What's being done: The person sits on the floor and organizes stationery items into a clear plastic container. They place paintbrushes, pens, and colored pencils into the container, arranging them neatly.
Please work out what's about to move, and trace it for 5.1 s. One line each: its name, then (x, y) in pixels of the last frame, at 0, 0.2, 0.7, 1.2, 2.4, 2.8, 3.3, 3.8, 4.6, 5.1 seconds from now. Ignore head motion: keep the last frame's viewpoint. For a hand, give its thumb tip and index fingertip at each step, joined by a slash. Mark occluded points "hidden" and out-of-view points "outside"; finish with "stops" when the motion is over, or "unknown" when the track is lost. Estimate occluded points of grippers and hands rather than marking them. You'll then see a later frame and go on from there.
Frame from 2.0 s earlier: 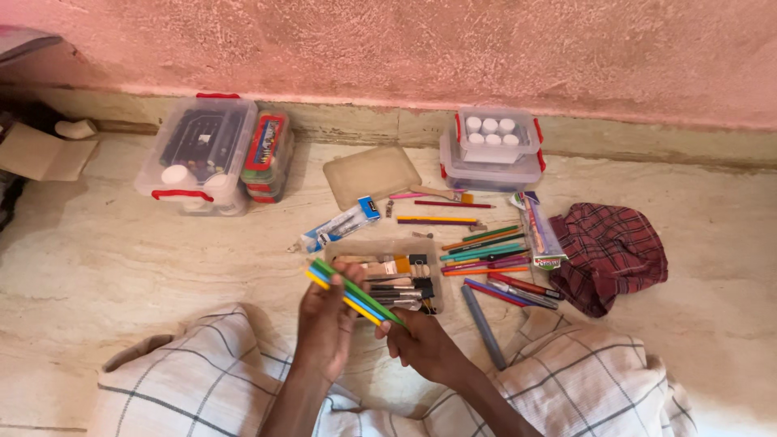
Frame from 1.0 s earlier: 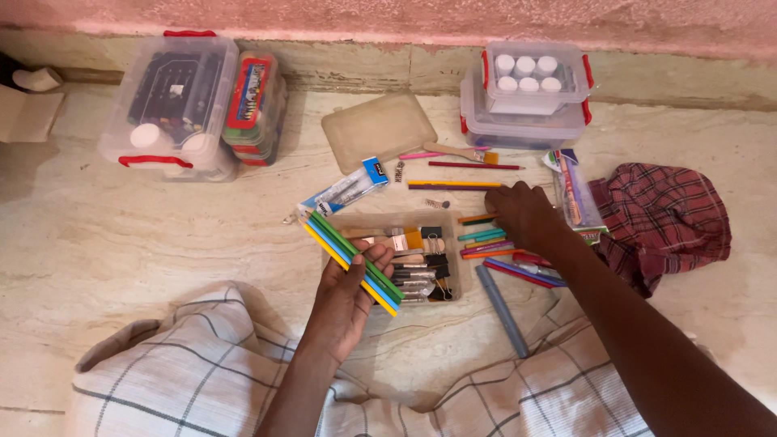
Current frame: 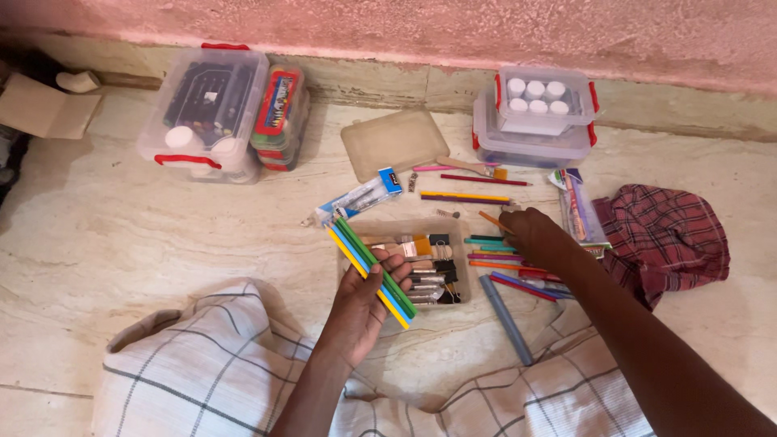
bunch of green, blue and yellow pencils: (370, 269) (370, 269) (385, 276) (358, 283) (382, 285) (387, 287) (386, 289) (376, 282) (385, 271) (418, 269)
light orange and dark green pencils: (500, 227) (500, 226) (379, 316) (352, 331) (386, 306) (388, 297) (391, 287) (383, 286) (381, 282) (416, 267)
left hand: (378, 267)/(384, 257) (378, 267)/(386, 257) (383, 269)/(409, 259) (377, 279)/(377, 254) (408, 291)/(414, 273) (408, 289)/(413, 271) (405, 289)/(413, 271) (400, 282)/(410, 272) (410, 264)/(417, 252) (365, 242)/(365, 235)
right hand: (507, 243)/(509, 233) (507, 242)/(502, 227) (417, 321)/(397, 307) (457, 304)/(442, 279) (445, 296)/(434, 281) (421, 288)/(417, 263) (418, 297)/(412, 278) (411, 301)/(408, 290) (458, 264)/(442, 275) (473, 233)/(467, 247)

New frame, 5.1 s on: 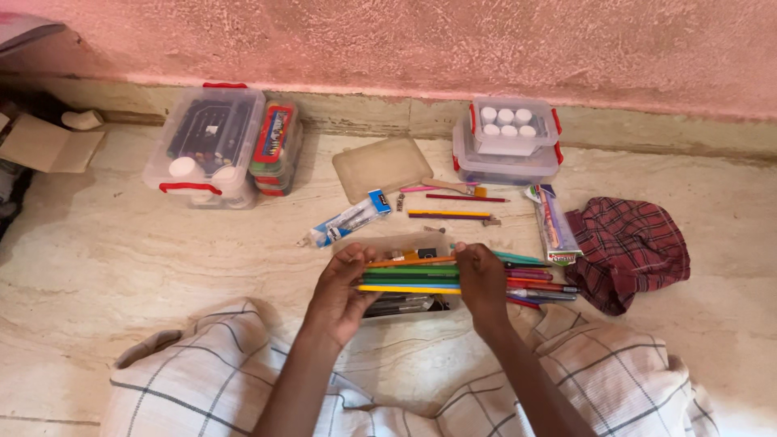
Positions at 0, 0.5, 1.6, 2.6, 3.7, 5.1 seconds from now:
bunch of green, blue and yellow pencils: (410, 280) (405, 266) (388, 259) (377, 260) (379, 256) (399, 261)
light orange and dark green pencils: (410, 263) (403, 252) (377, 250) (370, 254) (373, 252) (397, 247)
teal pencil: (522, 259) (522, 259) (522, 259) (522, 259) (522, 259) (502, 251)
left hand: (360, 257)/(360, 250) (372, 270)/(362, 248) (381, 288)/(374, 252) (381, 297)/(389, 290) (387, 295)/(389, 271) (387, 290)/(388, 260)
right hand: (460, 245)/(454, 259) (446, 228)/(445, 236) (415, 257)/(410, 227) (415, 255)/(406, 241) (420, 273)/(412, 273) (489, 270)/(487, 252)

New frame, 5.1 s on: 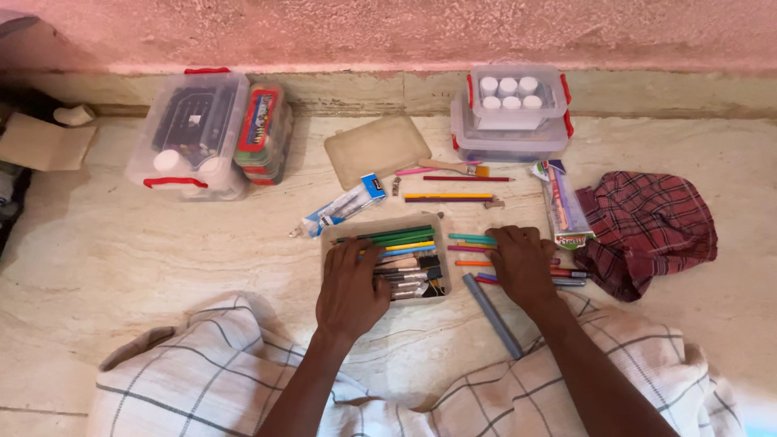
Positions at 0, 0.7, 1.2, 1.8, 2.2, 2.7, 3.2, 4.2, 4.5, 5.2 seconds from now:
teal pencil: (483, 239) (485, 244) (503, 245) (456, 325) (442, 341) (407, 293) (394, 276) (351, 284) (364, 255) (378, 274)
teal pencil: hidden hidden hidden (449, 312) (434, 332) (398, 294) (387, 276) (351, 291) (303, 291) (310, 274)
ochre yellow pencil: hidden hidden (468, 238) (448, 300) (427, 316) (391, 292) (381, 278) (344, 290) (289, 283) (306, 268)
magenta pencil: (476, 249) (475, 241) (465, 235) (430, 320) (420, 334) (401, 306) (380, 281) (344, 307) (327, 333) (325, 342)
left hand: (377, 279)/(379, 248) (382, 279)/(384, 257) (381, 280)/(383, 261) (402, 293)/(415, 284) (441, 300)/(448, 307) (378, 263)/(386, 270) (393, 267)/(400, 267) (356, 282)/(368, 262) (294, 272)/(312, 261) (333, 281)/(318, 257)
right hand: (491, 254)/(489, 234) (494, 253)/(493, 241) (490, 253)/(473, 234) (441, 341)/(425, 335) (430, 369)/(417, 361) (512, 295)/(492, 279) (509, 271)/(502, 262) (369, 303)/(362, 272) (390, 261)/(381, 247) (408, 264)/(401, 261)

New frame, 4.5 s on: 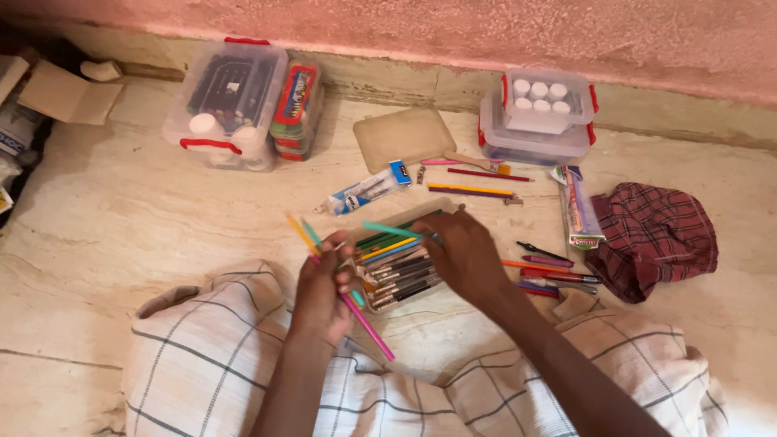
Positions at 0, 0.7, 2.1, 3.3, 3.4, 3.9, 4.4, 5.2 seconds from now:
teal pencil: (403, 232) (404, 256) (412, 251) stops
teal pencil: (334, 263) (340, 248) (427, 264) hidden hidden (430, 284) stops
ochre yellow pencil: (318, 255) (335, 244) (312, 264) (340, 256) (341, 256) (412, 255) (430, 270) (430, 270)
magenta pencil: (353, 307) (350, 317) (353, 294) (383, 294) (383, 299) (357, 283) (370, 285) (415, 263)
left hand: (327, 243)/(343, 236) (362, 257)/(348, 233) (326, 247)/(326, 237) (338, 243)/(358, 226) (341, 245)/(359, 224) (303, 241)/(317, 219) (315, 244)/(340, 222) (388, 265)/(389, 244)
right hand: (425, 241)/(419, 226) (433, 249)/(427, 245) (468, 254)/(465, 256) (388, 287)/(386, 280) (386, 295)/(384, 285) (455, 262)/(457, 256) (452, 259)/(456, 259) (443, 266)/(438, 258)

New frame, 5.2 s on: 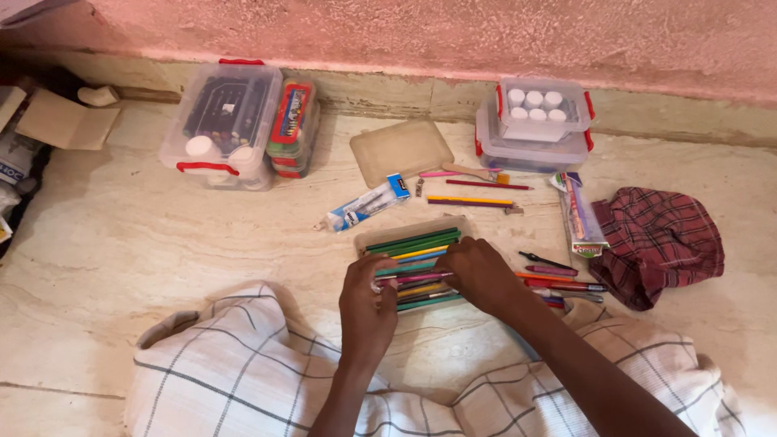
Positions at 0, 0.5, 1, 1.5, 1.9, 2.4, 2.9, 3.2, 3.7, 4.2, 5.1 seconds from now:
magenta pencil: (416, 279) (427, 281) (445, 272) stops
bright orange pencil: (544, 277) (544, 277) (525, 281) (497, 292) (409, 301) (417, 266) (438, 242) stops
red and blue pencils: (549, 301) (549, 301) (549, 301) (549, 301) (549, 301) (538, 299) (603, 275) (591, 257) (494, 261) (442, 249) (437, 253)
left hand: (389, 284)/(389, 263) (421, 299)/(418, 283) (430, 307)/(422, 285) (439, 289)/(441, 266) (408, 278)/(405, 258) (399, 253)/(390, 246) (435, 259)/(434, 244) (493, 278)/(483, 248) (462, 273)/(465, 259) (416, 263)/(419, 247) (404, 268)/(423, 251)
right hand: (445, 282)/(440, 273) (443, 273)/(441, 274) (518, 278)/(517, 277) (488, 313)/(477, 297) (517, 296)/(513, 286) (511, 294)/(507, 288) (585, 255)/(582, 252) (634, 250)/(632, 252) (522, 266)/(516, 258) (514, 278)/(513, 269) (504, 279)/(504, 273)

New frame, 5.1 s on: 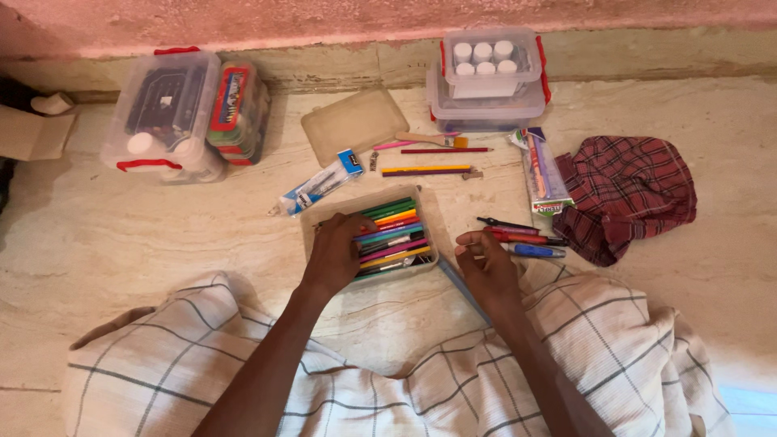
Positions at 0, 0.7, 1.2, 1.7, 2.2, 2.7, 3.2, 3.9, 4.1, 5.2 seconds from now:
yellow and purple pencils: (426, 170) (426, 170) (417, 170) (413, 163) (404, 153) (411, 164) (396, 151) (436, 152) (459, 143) (369, 231)
dark red pencil: (444, 151) (444, 151) (444, 151) (444, 151) (452, 151) (454, 150) (455, 149) (320, 188) (321, 180) (276, 212)
pink pencil: (393, 144) (393, 144) (393, 144) (393, 144) (394, 145) (409, 156) (394, 146) (329, 259) (329, 254) (310, 271)
flat wooden paintbrush: (433, 140) (433, 140) (433, 140) (433, 140) (433, 140) (433, 140) (433, 140) (433, 140) (444, 142) (363, 262)
left hand: (355, 246)/(371, 228) (369, 230)/(360, 217) (377, 226)/(359, 190) (376, 232)/(359, 191) (378, 232)/(360, 189) (376, 234)/(358, 191) (365, 216)/(364, 201) (327, 220)/(340, 204) (325, 220)/(334, 202) (297, 239)/(299, 220)
right hand: (458, 249)/(460, 243) (454, 209)/(457, 190) (430, 179)/(428, 164) (434, 175)/(421, 159) (417, 155)/(399, 140) (419, 172)/(420, 162) (405, 161)/(397, 147) (448, 160)/(429, 143) (466, 160)/(463, 137) (376, 242)/(380, 231)

